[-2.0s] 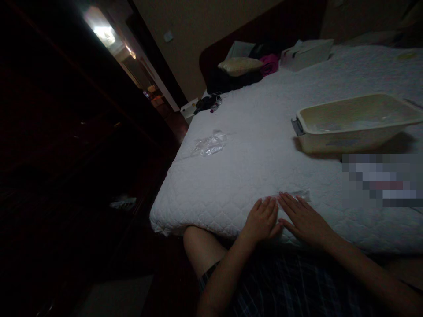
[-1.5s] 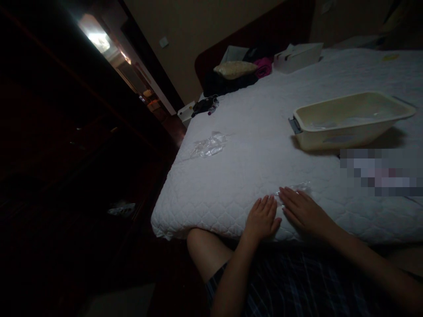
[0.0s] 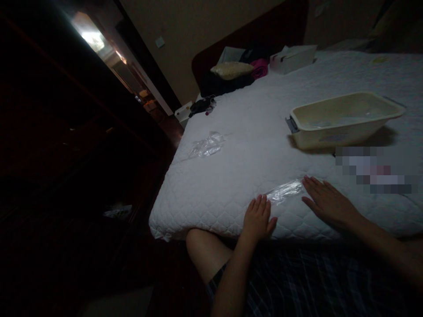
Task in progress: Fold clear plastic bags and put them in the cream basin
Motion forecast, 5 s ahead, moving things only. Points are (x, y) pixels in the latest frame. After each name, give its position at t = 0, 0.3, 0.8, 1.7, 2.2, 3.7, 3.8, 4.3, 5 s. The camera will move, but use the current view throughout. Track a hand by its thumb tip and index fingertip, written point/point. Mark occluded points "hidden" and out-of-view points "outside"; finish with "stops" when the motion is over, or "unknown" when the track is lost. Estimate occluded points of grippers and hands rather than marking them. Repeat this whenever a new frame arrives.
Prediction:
folded clear plastic bag: (284, 192) (282, 192) (278, 192) (277, 196) (280, 189) (277, 199) (276, 199) (275, 197) (273, 188)
left hand: (276, 219)/(270, 201) (276, 218)/(270, 201) (276, 218)/(271, 200) (277, 219)/(273, 202) (276, 218)/(270, 200) (271, 204)/(273, 200) (270, 204)/(273, 200) (271, 202)/(271, 198) (268, 195)/(268, 197)
right hand: (302, 199)/(301, 181) (296, 198)/(296, 177) (272, 208)/(266, 190) (284, 205)/(276, 188) (295, 201)/(285, 192) (289, 201)/(277, 195) (288, 201)/(276, 195) (284, 199)/(276, 197) (277, 193)/(278, 196)

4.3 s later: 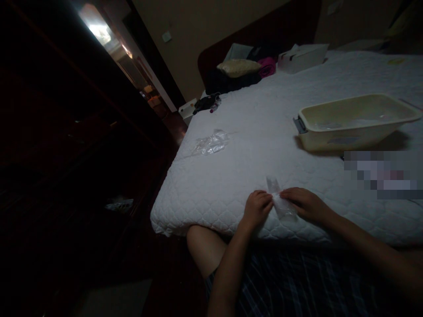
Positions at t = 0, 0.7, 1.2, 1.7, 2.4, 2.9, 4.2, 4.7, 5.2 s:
folded clear plastic bag: (278, 198) (276, 188) (276, 187) (276, 188) (277, 189) (277, 189) (277, 191) (278, 189) (275, 187)
left hand: (274, 203)/(274, 198) (272, 196)/(271, 197) (271, 193)/(271, 194) (272, 193)/(271, 192) (271, 195)/(267, 183) (272, 196)/(270, 184) (275, 197)/(273, 188) stops
right hand: (288, 201)/(280, 198) (281, 194)/(282, 197) (281, 192)/(282, 195) (281, 192)/(282, 194) (281, 192)/(282, 187) (281, 192)/(283, 188) (282, 191)/(282, 186) (287, 195)/(283, 185) (282, 199)/(275, 193)

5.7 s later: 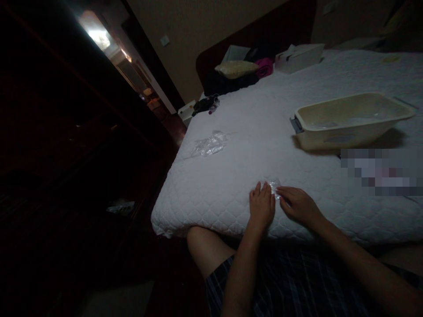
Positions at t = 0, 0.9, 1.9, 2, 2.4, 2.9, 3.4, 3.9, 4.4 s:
folded clear plastic bag: (274, 188) (273, 190) (271, 193) (271, 193) (272, 195) (284, 189) (364, 130) (362, 120) (351, 133)
left hand: (273, 196)/(271, 186) (273, 200)/(269, 187) (268, 193)/(266, 195) stops
right hand: (282, 199)/(274, 192) (283, 193)/(278, 192) (275, 191)/(275, 191) (275, 191)/(276, 192) (277, 190)/(276, 191) (286, 182)/(284, 187) (368, 118)/(365, 125) (367, 106)/(364, 106) (358, 125)/(359, 125)

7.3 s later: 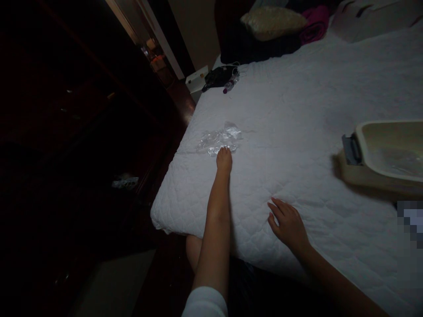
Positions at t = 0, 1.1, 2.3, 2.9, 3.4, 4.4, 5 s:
clear plastic bag: (225, 147) (267, 205) (266, 213) (267, 212) (267, 216) (273, 222) (273, 224)
left hand: (227, 155)/(230, 150) (264, 215)/(268, 213) (264, 221)/(266, 222) (264, 221)/(266, 217) (258, 219)/(260, 213) (258, 222)/(262, 222) (258, 216)/(252, 221)
right hand: (271, 213)/(267, 205) (272, 212)/(269, 203) (276, 222)/(271, 211) (279, 220)/(272, 212) (281, 221)/(275, 215) (294, 217)/(287, 217) (297, 222)/(295, 210)

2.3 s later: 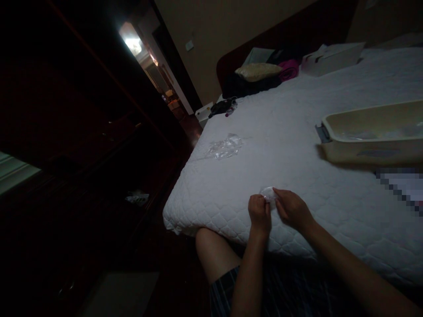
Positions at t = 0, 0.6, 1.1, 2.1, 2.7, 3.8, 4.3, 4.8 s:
clear plastic bag: (267, 194) (268, 193) (268, 197) (275, 202) (273, 200) (284, 204) (290, 217) (298, 233)
left hand: (266, 200)/(268, 203) (266, 200)/(267, 197) (260, 199)/(262, 194) (261, 202)/(264, 201) (259, 193)/(255, 202) (272, 204)/(262, 204) (266, 202)/(264, 197) (286, 216)/(283, 220)
right hand: (277, 201)/(270, 191) (279, 199)/(273, 194) (281, 198)/(276, 196) (293, 195)/(287, 197) (293, 194)/(291, 187) (291, 183)/(294, 185) unknown

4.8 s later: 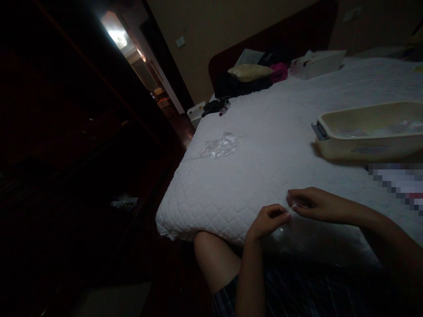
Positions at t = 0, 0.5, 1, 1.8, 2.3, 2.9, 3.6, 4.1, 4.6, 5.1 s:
clear plastic bag: (305, 231) (298, 228) (294, 219) (285, 211) (287, 216) (298, 214) (311, 203) (286, 198) (276, 194) (275, 194)
left hand: (293, 214)/(288, 219) (280, 202)/(280, 208) (265, 196)/(267, 200) (258, 194)/(260, 198) (260, 195)/(263, 200) (260, 196)/(265, 201) (268, 203)/(266, 204) (257, 197)/(252, 194) (246, 197)/(246, 196) (245, 199)/(248, 200)
right hand: (292, 210)/(294, 212) (289, 200)/(289, 200) (301, 186)/(303, 183) (290, 184)/(292, 175) (285, 188)/(286, 183) (305, 175)/(307, 176) (313, 160)/(316, 160) (282, 165)/(284, 166) (272, 166)/(274, 167) (273, 165)/(275, 168)

